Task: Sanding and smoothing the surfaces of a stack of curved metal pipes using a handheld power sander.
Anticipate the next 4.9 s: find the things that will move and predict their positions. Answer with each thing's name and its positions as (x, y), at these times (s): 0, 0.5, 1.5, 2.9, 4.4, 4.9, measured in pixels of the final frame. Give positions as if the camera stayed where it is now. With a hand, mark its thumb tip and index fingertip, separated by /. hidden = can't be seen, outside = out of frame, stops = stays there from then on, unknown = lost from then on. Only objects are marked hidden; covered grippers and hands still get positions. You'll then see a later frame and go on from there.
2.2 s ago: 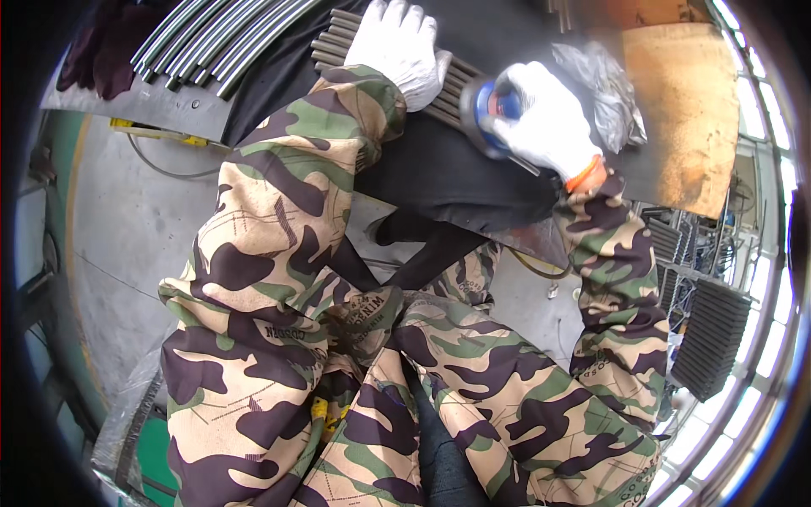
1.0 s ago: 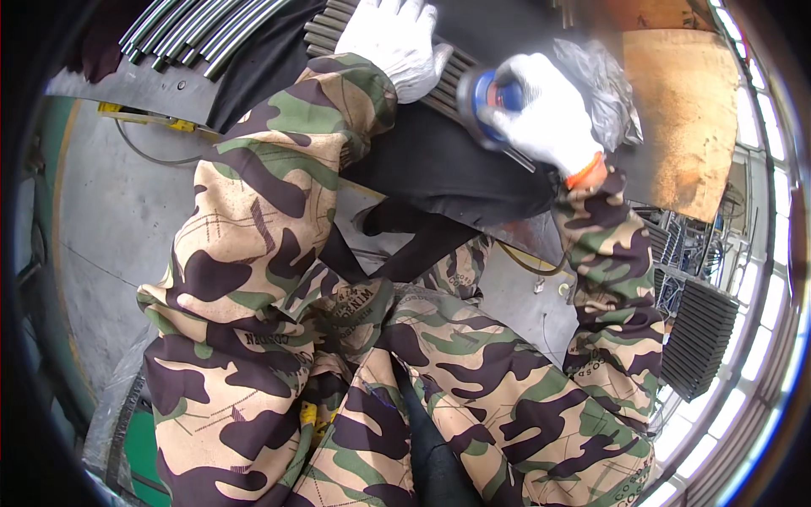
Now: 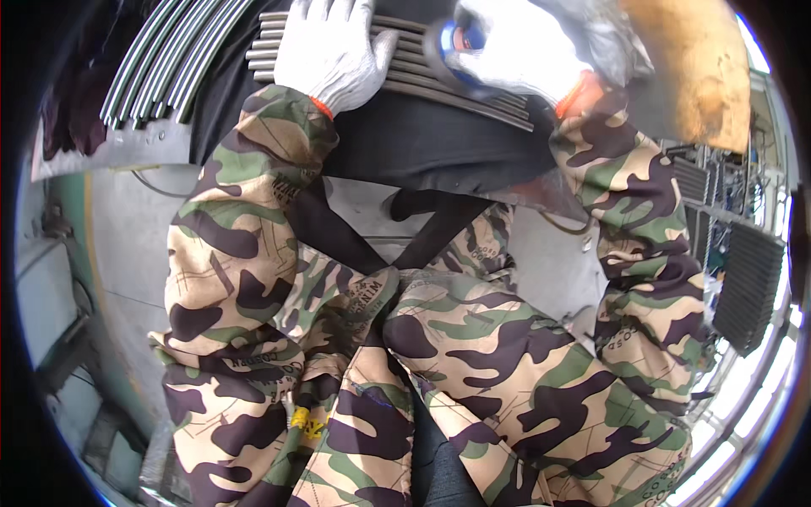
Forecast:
blue handheld power sander: (459, 53) (476, 63) (458, 46) (487, 75) (502, 69) (507, 70)
bunch of curved metal pipes: (395, 61) (421, 65) (410, 62) stops
left hand: (402, 29)/outside (401, 31)/(386, 5) (397, 26)/outside (382, 33)/(373, 4) (376, 37)/(375, 2) (375, 26)/outside
right hand: (468, 43)/(484, 25) (481, 48)/(490, 32) (466, 39)/(476, 23) (499, 63)/(496, 41) (515, 65)/(510, 42) (513, 65)/(511, 43)

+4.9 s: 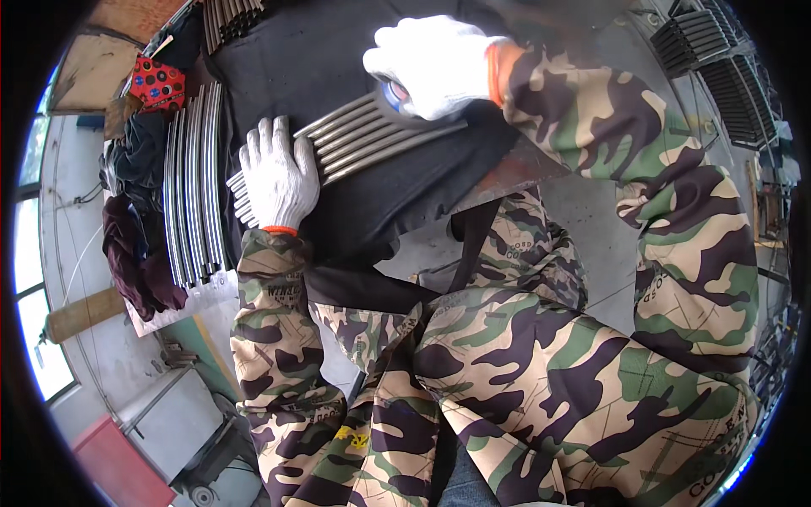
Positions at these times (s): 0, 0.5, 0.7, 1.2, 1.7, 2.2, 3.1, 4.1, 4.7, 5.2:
blue handheld power sander: (400, 96) (404, 93) (408, 116) (402, 86) (387, 102) (370, 98) (359, 122) (373, 111) (354, 116) (354, 119)
left hand: (301, 138)/(281, 116) (302, 123)/(282, 105) (302, 125)/(282, 107) (308, 121)/(289, 106) (319, 119)/(296, 101) (310, 131)/(286, 112) (299, 130)/(272, 115) (316, 117)/(295, 105) (302, 116)/(274, 110) (298, 115)/(269, 113)
right hand: (399, 91)/(386, 72) (407, 90)/(387, 71) (404, 101)/(388, 83) (402, 82)/(389, 65) (389, 97)/(381, 77) (366, 94)/(358, 77) (358, 113)/(353, 94) (365, 112)/(353, 95) (342, 110)/(334, 94) (350, 117)/(333, 98)

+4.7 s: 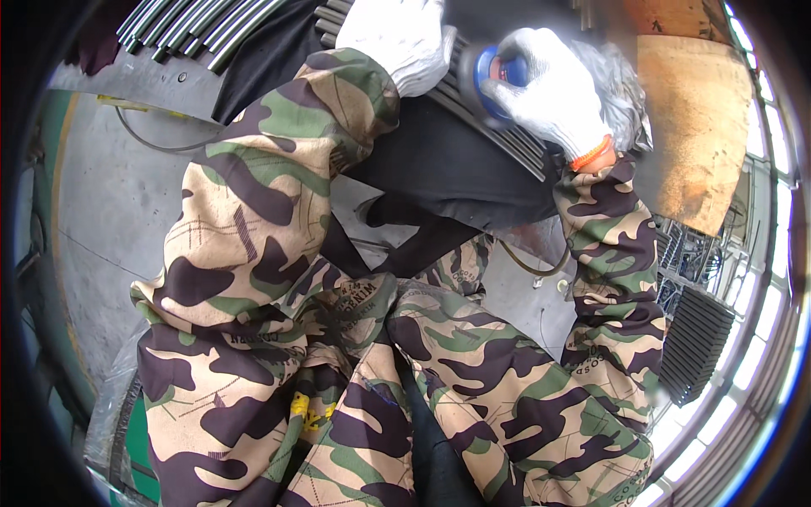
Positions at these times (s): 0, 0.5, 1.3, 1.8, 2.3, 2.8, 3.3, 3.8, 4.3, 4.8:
blue handheld power sander: (493, 82) (490, 84) (486, 82) (490, 85) (486, 88) (481, 90) (509, 101) (514, 99) (513, 105) (484, 88)
left hand: (450, 25)/outside (451, 21)/outside (447, 20)/outside (445, 25)/outside (445, 23)/outside (439, 30)/outside (440, 18)/outside (419, 20)/outside (418, 27)/outside (426, 18)/outside
right hand: (492, 68)/(505, 55) (488, 79)/(501, 55) (484, 76)/(497, 53) (487, 79)/(501, 55) (485, 72)/(507, 56) (483, 81)/(504, 63) (511, 94)/(531, 80) (515, 94)/(536, 78) (515, 97)/(531, 83) (489, 74)/(508, 60)

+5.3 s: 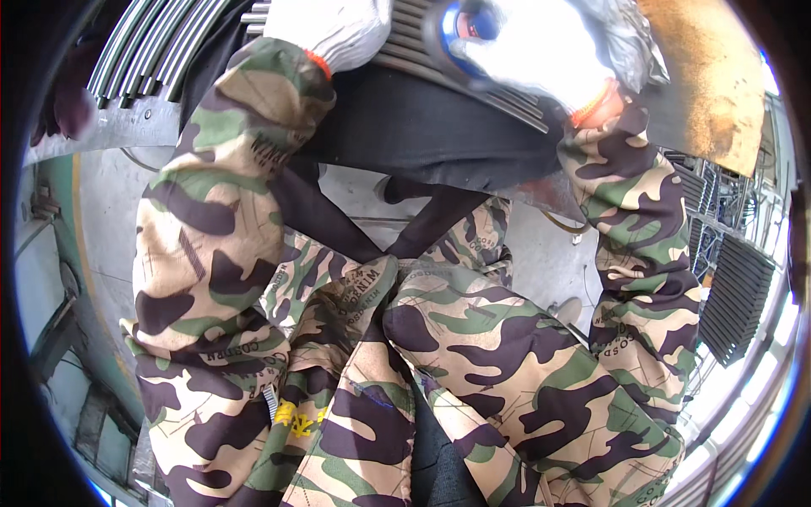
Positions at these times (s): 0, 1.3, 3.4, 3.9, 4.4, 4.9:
blue handheld power sander: (463, 37) (444, 39) (491, 46) (514, 56) (508, 56) (478, 41)
left hand: outside outside outside outside (359, 5)/outside outside
right hand: (466, 26)/(487, 6) (450, 20)/(471, 5) (499, 35)/(513, 17) (521, 50)/(534, 35) (513, 53)/(525, 38) (481, 39)/(490, 14)

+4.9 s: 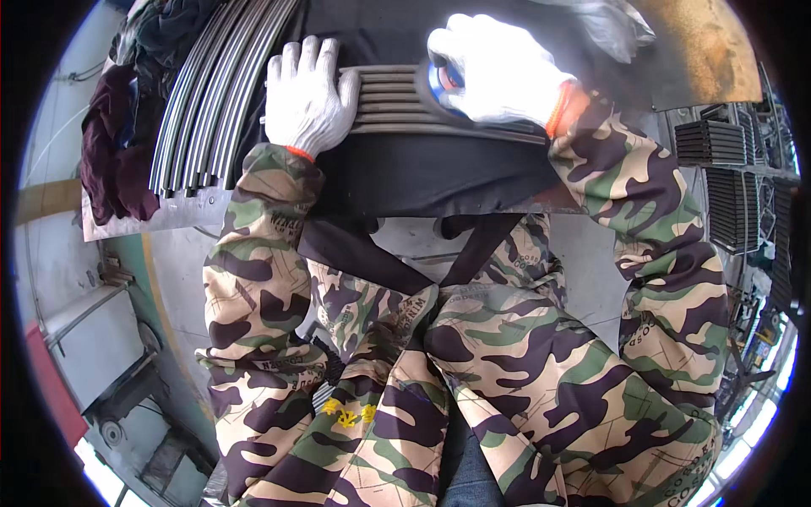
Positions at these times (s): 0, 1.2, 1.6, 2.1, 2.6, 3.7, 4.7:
blue handheld power sander: (446, 82) (452, 85) (432, 82) (442, 77) (427, 79) (406, 99) (393, 95)
bunch of curved metal pipes: (398, 100) (396, 101) (397, 102) (408, 100) (392, 112) (382, 116) (372, 118)
left hand: (348, 69)/(331, 39) (347, 69)/(329, 50) (361, 68)/(340, 47) (374, 64)/(340, 35) (355, 82)/(327, 50) (331, 83)/(317, 50) (321, 94)/(299, 63)
right hand: (448, 80)/(445, 53) (454, 77)/(461, 59) (431, 74)/(433, 56) (439, 70)/(434, 50) (425, 72)/(420, 49) (413, 94)/(410, 75) (402, 94)/(391, 68)

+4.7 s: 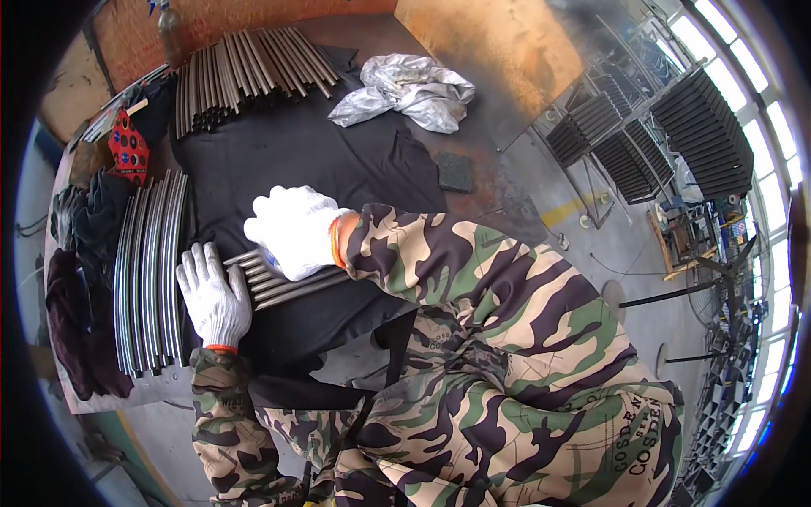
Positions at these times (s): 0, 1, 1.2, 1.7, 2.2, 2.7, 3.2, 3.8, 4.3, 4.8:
blue handheld power sander: (275, 256) (285, 247) (276, 240) (292, 235) (312, 228) (299, 239) (284, 241) (294, 240) (294, 247) (291, 249)
bunch of curved metal pipes: (272, 274) (273, 260) (269, 267) (282, 268) (292, 260) (283, 261) (280, 269) (274, 257) stops
left hand: (228, 265)/(204, 242) (233, 238)/(208, 221) (226, 250)/(202, 232) (236, 256)/(211, 238) (236, 249)/(213, 233) (231, 251)/(208, 234) (237, 259)/(212, 239) (248, 239)/(226, 222) (244, 227)/(225, 218) (238, 229)/(217, 223)
right hand: (281, 253)/(267, 233) (282, 243)/(271, 222) (273, 234)/(259, 215) (290, 222)/(288, 207) (311, 217)/(310, 200) (297, 230)/(294, 214) (279, 230)/(281, 212) (291, 237)/(280, 219) (291, 241)/(281, 229) (291, 245)/(277, 231)

